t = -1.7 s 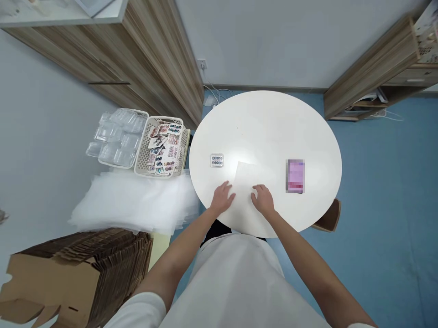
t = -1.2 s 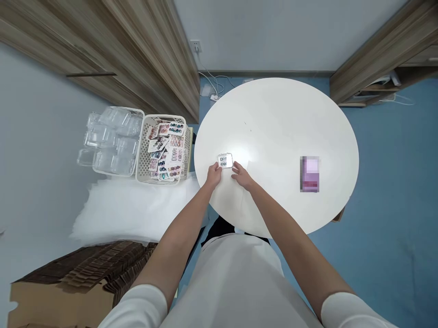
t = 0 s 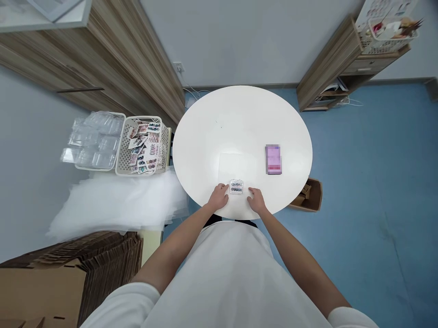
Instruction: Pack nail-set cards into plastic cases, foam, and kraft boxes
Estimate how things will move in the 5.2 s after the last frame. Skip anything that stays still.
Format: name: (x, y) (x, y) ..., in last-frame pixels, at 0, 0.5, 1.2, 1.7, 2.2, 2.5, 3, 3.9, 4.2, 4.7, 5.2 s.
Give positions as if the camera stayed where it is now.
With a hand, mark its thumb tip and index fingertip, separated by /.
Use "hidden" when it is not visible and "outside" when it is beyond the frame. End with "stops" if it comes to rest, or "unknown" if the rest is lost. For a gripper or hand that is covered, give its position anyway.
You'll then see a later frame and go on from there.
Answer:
left hand: (226, 195)/(229, 186) (226, 203)/(233, 190) (228, 195)/(234, 190) (231, 192)/(233, 192) (230, 190)/(232, 184) (232, 199)/(234, 193) (230, 196)/(234, 193) (230, 195)/(235, 191) (234, 201)/(237, 189) (231, 194)/(235, 194) (231, 178)/(233, 175)
right hand: (249, 198)/(249, 188) (242, 197)/(244, 198) (248, 194)/(246, 199) (240, 203)/(235, 199) (240, 192)/(240, 181) (239, 191)/(238, 180) (238, 196)/(237, 185) (242, 197)/(236, 198) (244, 195)/(238, 195) (244, 196)/(239, 195) (242, 178)/(239, 177)

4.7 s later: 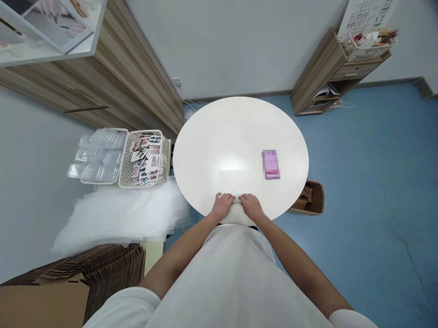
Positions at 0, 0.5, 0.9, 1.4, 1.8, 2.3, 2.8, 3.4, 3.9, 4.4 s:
left hand: (230, 201)/(235, 200) (230, 185)/(232, 182) (235, 201)/(238, 189) (231, 204)/(238, 188) (234, 206)/(239, 190) (235, 206)/(238, 190) (234, 203)/(237, 188) (229, 200)/(238, 188) (221, 201)/(209, 192) (221, 192)/(211, 190)
right hand: (244, 202)/(239, 201) (241, 184)/(238, 183) (241, 183)/(239, 180) (250, 196)/(258, 195) (245, 187)/(248, 185) (244, 187)/(247, 184) (242, 193)/(236, 187) (242, 203)/(236, 189) (240, 203)/(234, 187) (238, 204)/(231, 189)

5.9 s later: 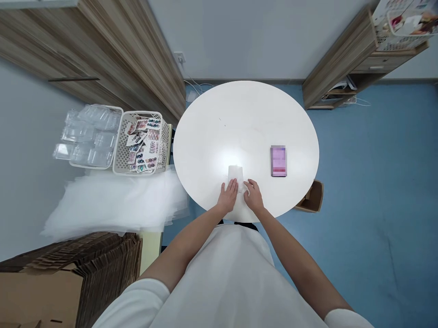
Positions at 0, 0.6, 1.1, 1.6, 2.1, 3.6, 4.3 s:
white foam wrapping sheet: (235, 179) (236, 181) (233, 191) (236, 191) (237, 184) (235, 179) (221, 156)
left hand: (230, 201)/(238, 185) (232, 199)/(236, 185) (228, 201)/(235, 189) (229, 197)/(237, 188) (232, 192)/(233, 186) (231, 179)/(225, 180) (217, 161)/(213, 156)
right hand: (247, 192)/(243, 183) (239, 192)/(235, 184) (239, 204)/(235, 196) (241, 201)/(241, 188) (241, 191)/(240, 179) (241, 180)/(244, 180) (227, 161)/(230, 160)

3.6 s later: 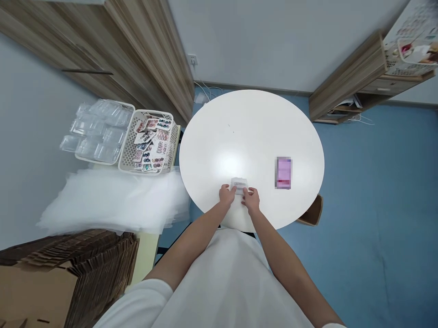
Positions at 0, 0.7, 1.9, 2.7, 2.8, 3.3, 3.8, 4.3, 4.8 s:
white foam wrapping sheet: (239, 187) (228, 162) (224, 153) stops
brown kraft mailer box: (36, 299) (36, 299) (36, 299) (36, 299) (36, 299) (48, 291) (38, 294) (22, 305) outside
left hand: (235, 187)/(229, 186) (222, 167)/(219, 162) (215, 180)/(215, 175) (157, 255)/(155, 244) (115, 289)/(114, 277) outside outside outside outside
right hand: (245, 189)/(248, 189) (233, 168)/(236, 167) (243, 189)/(243, 184) (195, 222)/(193, 218) (171, 236)/(171, 228) (53, 272)/(41, 268) (27, 285)/(24, 277) outside outside

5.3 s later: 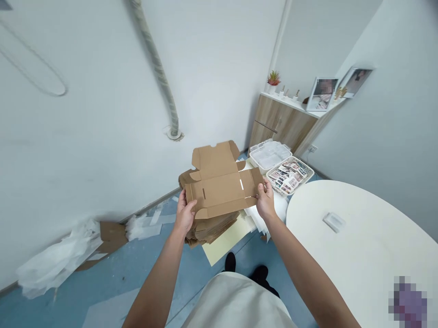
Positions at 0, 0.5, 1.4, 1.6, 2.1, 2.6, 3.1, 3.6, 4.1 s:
brown kraft mailer box: (222, 181) (332, 210) (364, 268) (364, 269) (359, 266) (360, 276) (356, 273) (352, 272) (357, 267)
left hand: (194, 200)/(187, 186) (293, 206)/(291, 196) (337, 272)/(328, 241) (325, 277)/(337, 258) (325, 267)/(329, 276) (328, 269)/(328, 274) (328, 264)/(342, 269) (327, 269)/(349, 264) (330, 275)/(341, 248)
right hand: (261, 185)/(260, 176) (381, 252)/(372, 240) (392, 320)/(388, 309) (389, 313)/(395, 307) (379, 281)/(385, 285) (387, 294)/(377, 293) (371, 290)/(366, 292) unknown

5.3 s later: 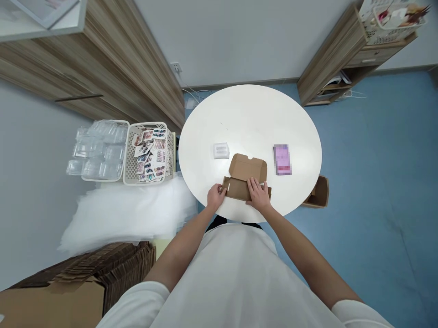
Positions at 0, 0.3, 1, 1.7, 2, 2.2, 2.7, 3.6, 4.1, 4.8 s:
brown kraft mailer box: (246, 179) (245, 179) (245, 180) (242, 180) (239, 177) (238, 176) (240, 177) (238, 176) (241, 177) (246, 176)
left hand: (225, 189)/(223, 188) (232, 192)/(227, 188) (228, 187)/(226, 187) (228, 190)/(225, 187) (234, 204)/(231, 180) (236, 202)/(236, 177) (235, 201)/(237, 177) (236, 200)/(237, 177) (240, 203)/(240, 179) (236, 195)/(233, 188)
right hand: (245, 201)/(247, 181) (245, 202)/(246, 180) (247, 207)/(246, 183) (247, 204)/(243, 183) (245, 201)/(240, 180) (245, 202)/(240, 181) (258, 193)/(256, 182) (251, 187)/(252, 185) (254, 188)/(255, 187) (254, 195)/(257, 186)

